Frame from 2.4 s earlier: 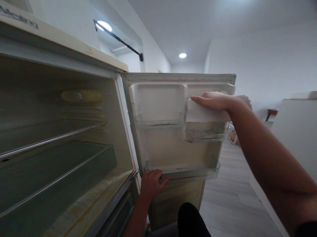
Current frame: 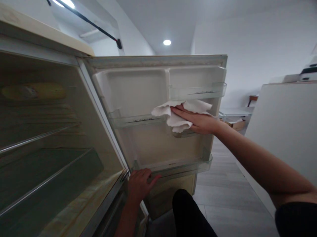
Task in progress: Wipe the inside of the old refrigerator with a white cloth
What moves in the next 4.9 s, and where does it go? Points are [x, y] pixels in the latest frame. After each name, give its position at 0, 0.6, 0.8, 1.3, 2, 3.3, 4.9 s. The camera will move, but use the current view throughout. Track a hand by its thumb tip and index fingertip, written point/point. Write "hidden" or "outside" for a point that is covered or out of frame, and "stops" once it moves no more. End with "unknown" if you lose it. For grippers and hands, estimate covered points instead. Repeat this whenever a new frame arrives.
white cloth: [181, 113] [190, 114] [184, 115] [189, 117] [188, 126] [223, 140] [199, 145]
right hand: [183, 128]/[172, 110] [190, 116]/[192, 108] [182, 119]/[182, 114] [191, 122]/[189, 120] [192, 132]/[194, 136] [224, 146]/[220, 135] [205, 132]/[201, 133]

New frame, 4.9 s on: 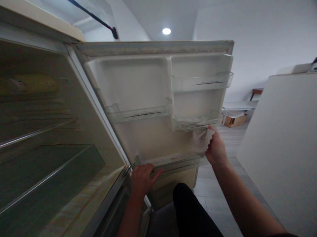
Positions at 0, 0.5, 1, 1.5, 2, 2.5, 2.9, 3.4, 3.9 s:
white cloth: [203, 140] [206, 142] [210, 144] [138, 140] [147, 140] [188, 141] [172, 145] [146, 149] [189, 148]

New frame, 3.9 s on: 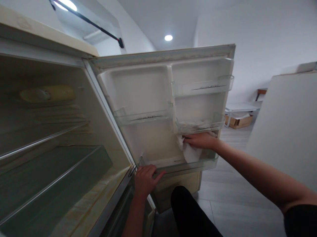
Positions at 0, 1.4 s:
white cloth: [191, 148] [149, 151]
left hand: [164, 172]/[155, 175] [168, 164]/[161, 167]
right hand: [190, 142]/[183, 142] [153, 153]/[149, 145]

